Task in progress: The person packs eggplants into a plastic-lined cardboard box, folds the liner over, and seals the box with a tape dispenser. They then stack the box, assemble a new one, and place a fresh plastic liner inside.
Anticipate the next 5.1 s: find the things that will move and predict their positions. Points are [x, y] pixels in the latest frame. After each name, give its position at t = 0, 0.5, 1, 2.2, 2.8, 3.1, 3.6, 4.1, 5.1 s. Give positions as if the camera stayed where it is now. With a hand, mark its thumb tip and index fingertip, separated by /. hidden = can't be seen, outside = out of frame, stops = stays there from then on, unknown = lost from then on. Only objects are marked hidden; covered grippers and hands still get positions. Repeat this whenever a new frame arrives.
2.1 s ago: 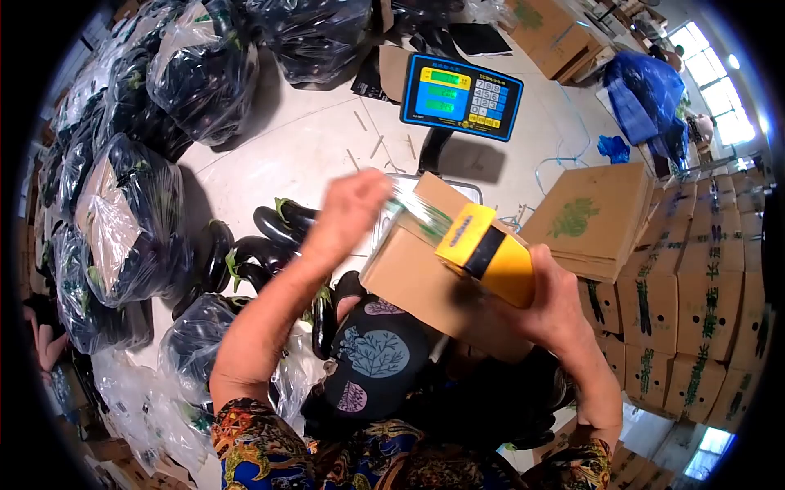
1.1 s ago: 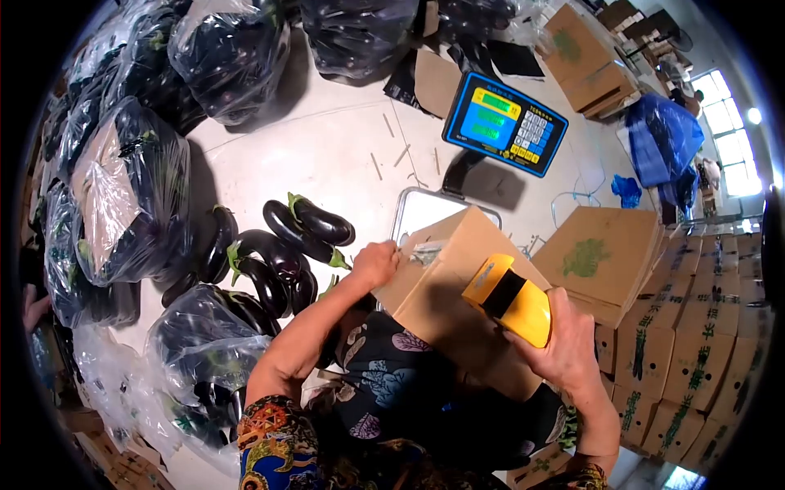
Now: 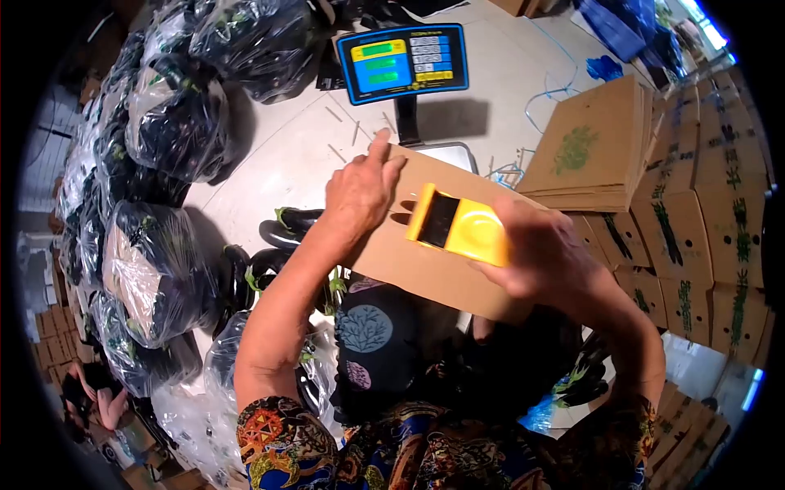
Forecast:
yellow tape dispenser: [457, 227] [555, 277] [540, 280] [538, 268] [538, 279] stops
cardboard box with green print: [429, 239] [484, 244] [487, 243] [469, 232] [475, 227] [426, 219] [549, 256] [452, 223] [436, 230]
left hand: [395, 162]/[383, 133] [398, 158]/[385, 132] [401, 156]/[392, 129] [412, 152]/[392, 126] [413, 150]/[388, 123] [328, 143]/[330, 146] [370, 156]/[358, 147] [401, 186]/[387, 176] [350, 206]/[363, 210]
right hand: [484, 256]/[502, 219] [570, 308]/[591, 271] [546, 302]/[560, 274] [543, 273]/[544, 270] [521, 207]/[510, 202] [500, 198]/[485, 207] [573, 232]/[569, 218] [503, 209]/[538, 177] [510, 216]/[505, 220]

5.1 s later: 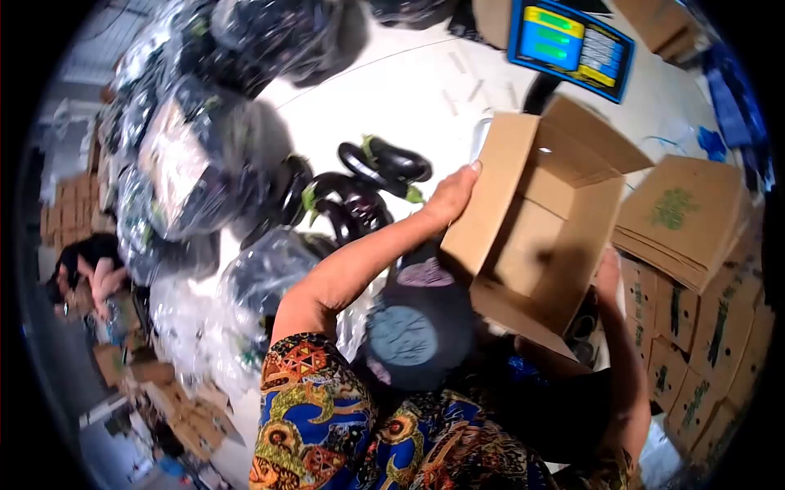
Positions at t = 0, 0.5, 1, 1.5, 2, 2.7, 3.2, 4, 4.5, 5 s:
cardboard box with green print: [540, 227] [560, 215] [562, 209] [560, 202] [566, 206] [548, 222] [548, 222] [548, 222] [560, 225] [541, 256]
open clear plastic bag with eggplants: [272, 284] [269, 319] [264, 316] [249, 323] [244, 330] [273, 328] stops
blue plastic liner bag: hidden hidden hidden hidden hidden hidden hidden [523, 430] [520, 411] [538, 422]
left hand: [469, 164]/[473, 173] [344, 318]/[343, 296] [334, 316]/[337, 308] [297, 316]/[296, 312] [338, 318]/[337, 314] [352, 321]/[351, 321] [361, 301]/[356, 296] [379, 173]/[384, 150] [520, 341]/[536, 340] [493, 394]/[506, 374]
right hand: [603, 244]/[595, 244] [640, 262]/[650, 241] [631, 282]/[624, 274] [625, 284]/[614, 267] [628, 283]/[631, 283] [653, 293]/[659, 283] [578, 362]/[579, 357] [544, 401]/[548, 397] [520, 405]/[520, 410] [547, 419]/[546, 420]

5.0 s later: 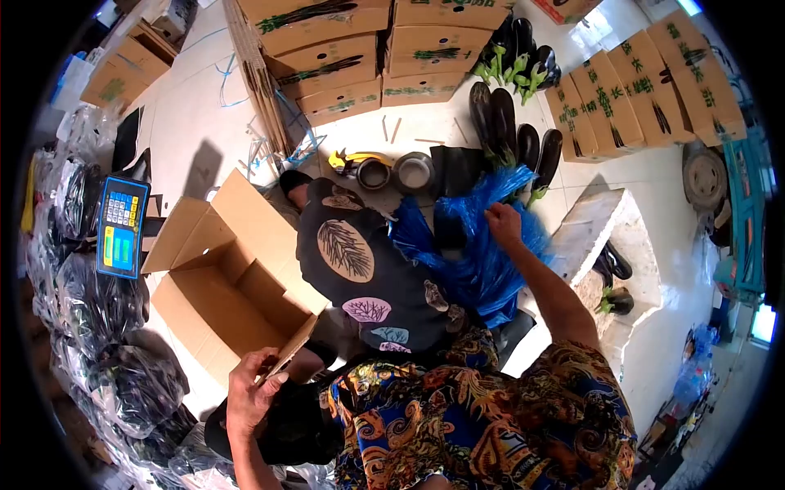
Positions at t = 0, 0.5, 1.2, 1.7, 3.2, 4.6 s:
cardboard box with green print: [233, 282] [211, 286] stops
blue plastic liner bag: [485, 227] [468, 218] [99, 379] [165, 255] [108, 337] [142, 308]
left hand: [284, 373]/[275, 354] [254, 354]/[228, 326] [171, 335]/[180, 313] [171, 297]/[174, 286] [139, 299]/[140, 296] [147, 286]/[149, 277]
right hand: [485, 214]/[490, 213] [495, 160]/[489, 155] [61, 125]/[65, 127] [175, 104]/[170, 117] [130, 285]/[87, 225] [166, 278]/[162, 265]

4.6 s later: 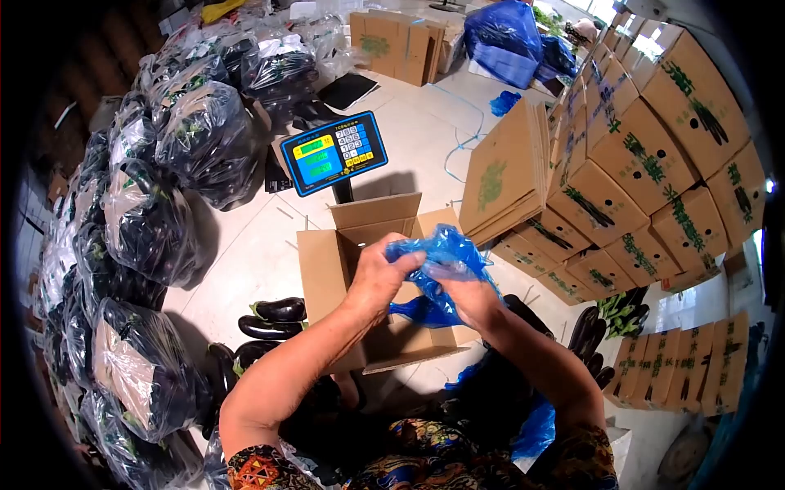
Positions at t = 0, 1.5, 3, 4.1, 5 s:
blue plastic liner bag: [439, 269] [382, 251] [388, 256] [406, 254] [399, 242]
left hand: [424, 252]/[414, 245] [253, 214]/[259, 220] [309, 310]/[311, 309] [343, 251]/[345, 265] [358, 253]/[355, 260]
right hand: [430, 263]/[427, 249] [531, 241]/[527, 239] [445, 210]/[450, 197] [443, 306]/[445, 288] [436, 222]/[437, 214]

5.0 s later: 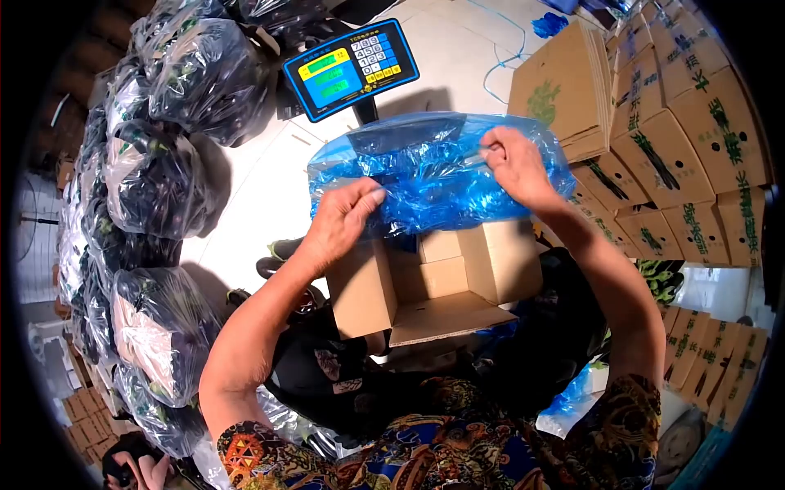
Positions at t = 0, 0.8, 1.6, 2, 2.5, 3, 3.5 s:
cardboard box with green print: [432, 245] [432, 245] [432, 245] [419, 232] [424, 229] [426, 278] [431, 269]
blue plastic liner bag: [435, 174] [436, 226] [434, 243] [422, 239] [424, 235] [425, 279] [431, 274]
left hand: [383, 195]/[380, 203] [340, 294]/[328, 306] [321, 298]/[315, 280] [334, 275]/[334, 265] [330, 297]/[332, 288] [292, 260]/[308, 254] [350, 272]/[347, 276]
right hand: [484, 155]/[485, 144] [529, 280]/[518, 276] [499, 371]/[495, 361] [508, 260]/[509, 234] [463, 224]/[501, 180] [478, 290]/[504, 251] [426, 304]/[418, 292]

